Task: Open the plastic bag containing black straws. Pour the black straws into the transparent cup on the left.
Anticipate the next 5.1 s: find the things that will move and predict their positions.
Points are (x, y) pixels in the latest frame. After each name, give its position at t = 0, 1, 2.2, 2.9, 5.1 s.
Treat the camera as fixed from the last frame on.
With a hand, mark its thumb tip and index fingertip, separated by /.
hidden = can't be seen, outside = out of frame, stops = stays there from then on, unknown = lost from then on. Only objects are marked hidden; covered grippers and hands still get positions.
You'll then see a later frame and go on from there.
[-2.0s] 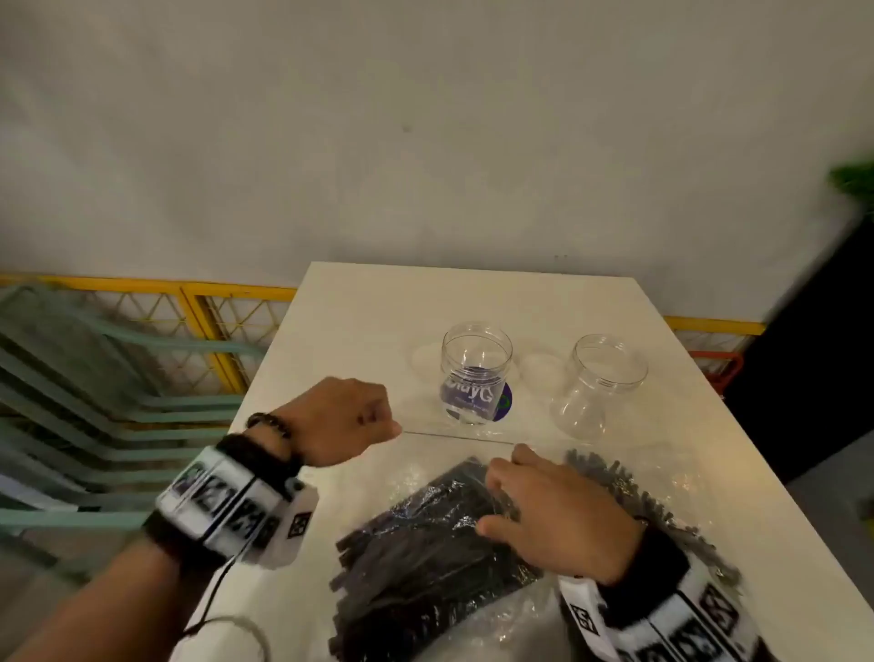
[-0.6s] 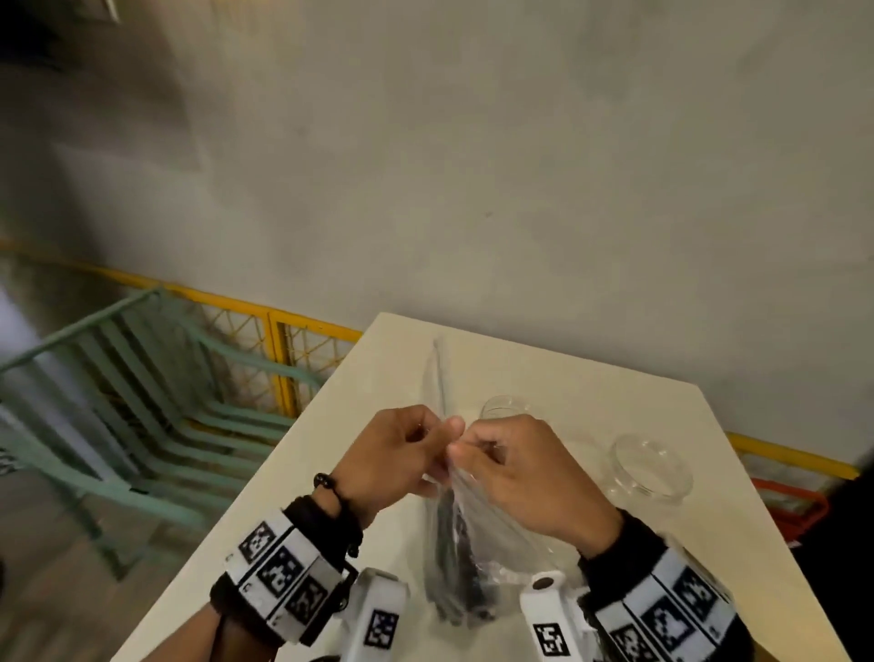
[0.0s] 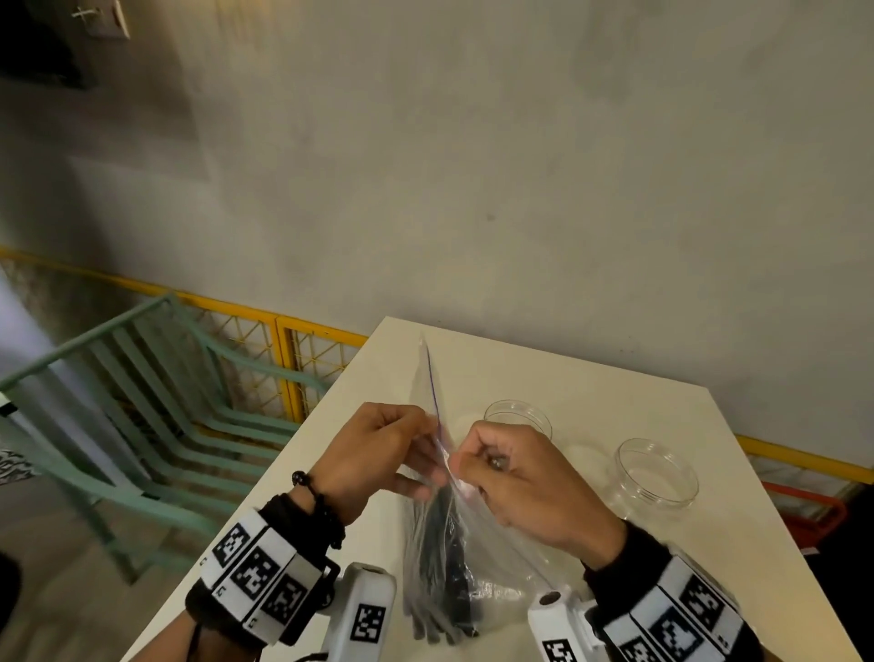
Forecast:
clear zip bag with blue seal: (462, 525) (446, 528) (478, 524) (452, 546) (392, 424)
bunch of thick black straws: (441, 562) (439, 582) (458, 547) (424, 588) (420, 456)
left hand: (428, 423)/(445, 454) (434, 444)/(439, 467) (414, 504)/(416, 506) (396, 467)/(394, 466) (452, 547)/(432, 509)
right hand: (454, 457)/(465, 480) (445, 437)/(455, 475) (568, 442)/(585, 446) (558, 554)/(576, 535) (475, 469)/(489, 492)

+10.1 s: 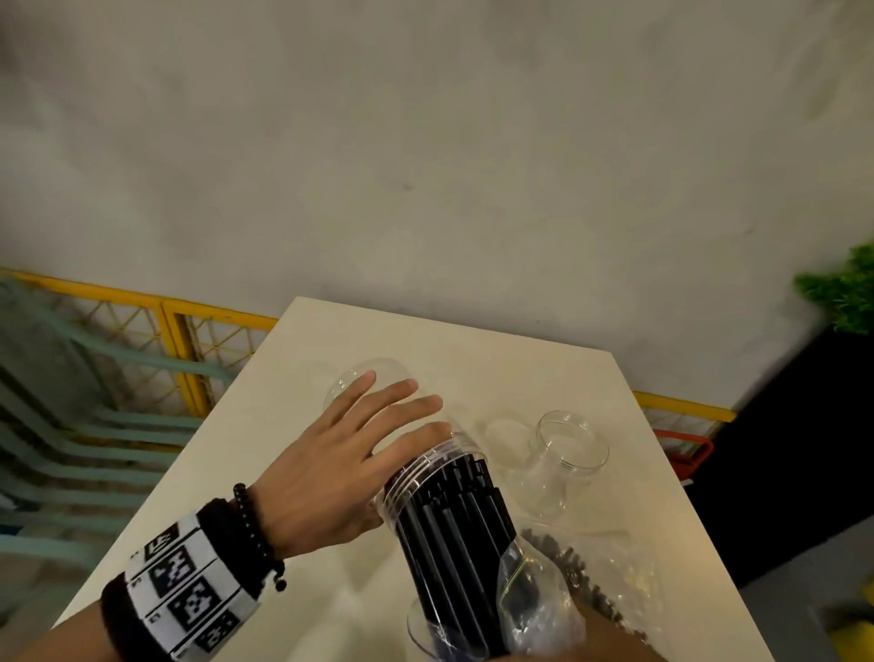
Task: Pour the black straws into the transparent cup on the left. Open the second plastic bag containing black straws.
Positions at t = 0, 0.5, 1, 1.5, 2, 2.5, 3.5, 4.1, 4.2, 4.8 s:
clear zip bag with blue seal: hidden hidden (421, 479) (430, 460) (654, 456) (500, 593) (357, 513) (394, 509) stops
bunch of thick black straws: hidden hidden (436, 456) (439, 446) (442, 398) (456, 398) (465, 397) stops
clear cup with purple label: hidden hidden (401, 480) (406, 487) (431, 451) (444, 439) (448, 449) stops
clear zip bag with white slider: (601, 580) (601, 580) (601, 580) (601, 580) (601, 580) (601, 580) (601, 580) (563, 653) (565, 629) (661, 552)
bunch of thin black straws: (580, 580) (580, 580) (580, 580) (580, 580) (580, 580) (580, 580) (580, 580) outside (549, 651) (609, 584)

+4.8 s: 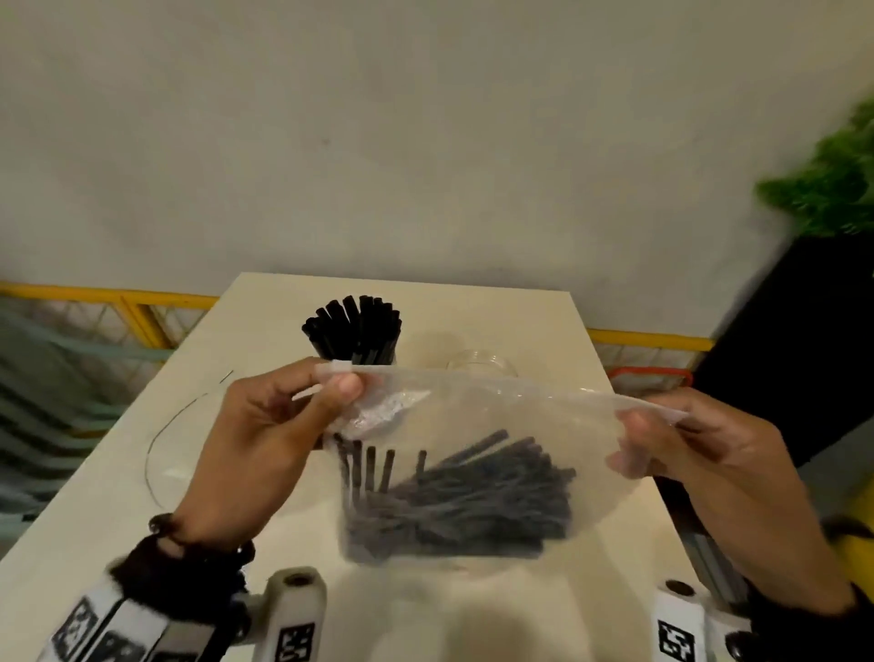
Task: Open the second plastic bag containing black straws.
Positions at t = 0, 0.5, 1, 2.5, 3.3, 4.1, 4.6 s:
clear zip bag with white slider: (471, 464) (416, 483) (246, 507) (309, 535) (336, 472) (394, 376) (190, 330)
bunch of thin black straws: (457, 505) (357, 529) (140, 550) (134, 574) (179, 565) (285, 432) (156, 367)
left hand: (355, 375)/(379, 383) (396, 392)/(403, 391) (407, 417)/(398, 417) (444, 467)/(456, 395) (481, 371)/(464, 377) (346, 198)/(328, 106) (417, 524)/(410, 413)
right hand: (632, 416)/(617, 431) (591, 463)/(603, 461) (430, 408)/(433, 415) (486, 488)/(494, 485) (627, 380)/(581, 403) (503, 484)/(506, 408) (419, 376)/(425, 352)

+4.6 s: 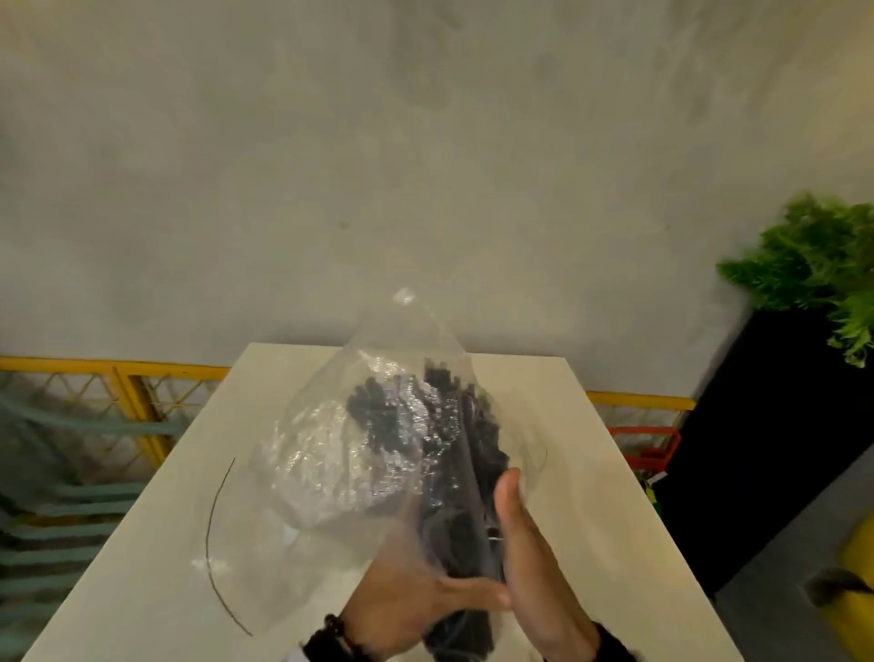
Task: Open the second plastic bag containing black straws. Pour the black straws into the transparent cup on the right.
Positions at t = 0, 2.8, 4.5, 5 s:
clear zip bag with white slider: (403, 450) (521, 498) hidden hidden
bunch of thin black straws: (460, 498) (515, 505) hidden hidden
left hand: (500, 609)/(473, 493) (502, 468)/(467, 394) unknown
right hand: (505, 462)/(492, 435) (479, 598)/(504, 514) unknown

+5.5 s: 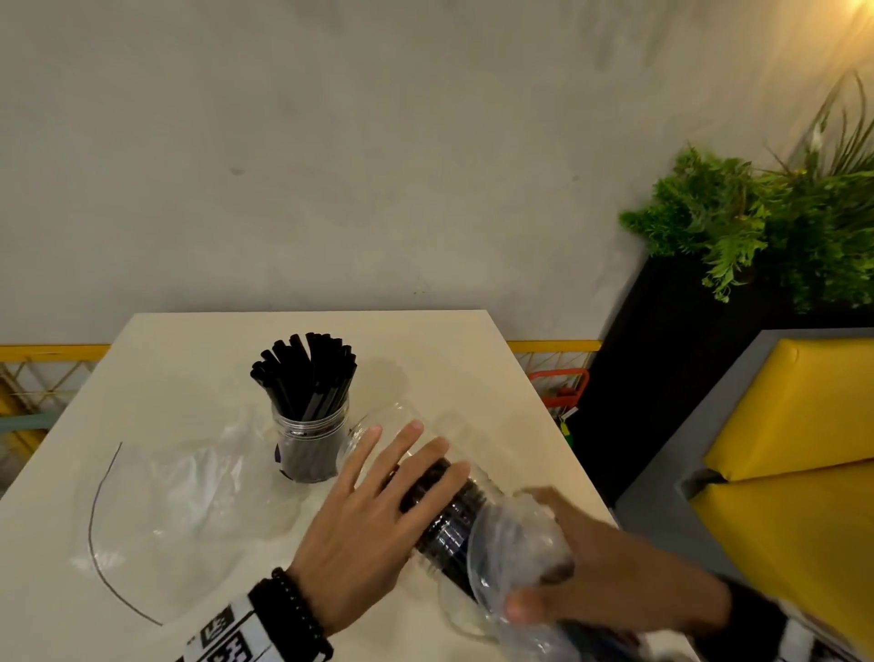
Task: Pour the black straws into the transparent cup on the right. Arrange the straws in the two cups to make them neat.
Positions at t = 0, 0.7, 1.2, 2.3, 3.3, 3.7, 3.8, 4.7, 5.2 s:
clear zip bag with white slider: hidden (459, 469) (527, 407) (453, 586) stops
bunch of thin black straws: hidden (447, 460) (428, 460) (416, 403) (419, 405) (417, 400) (418, 406) stops
plain clear cup: hidden (405, 497) (404, 494) (412, 459) stops

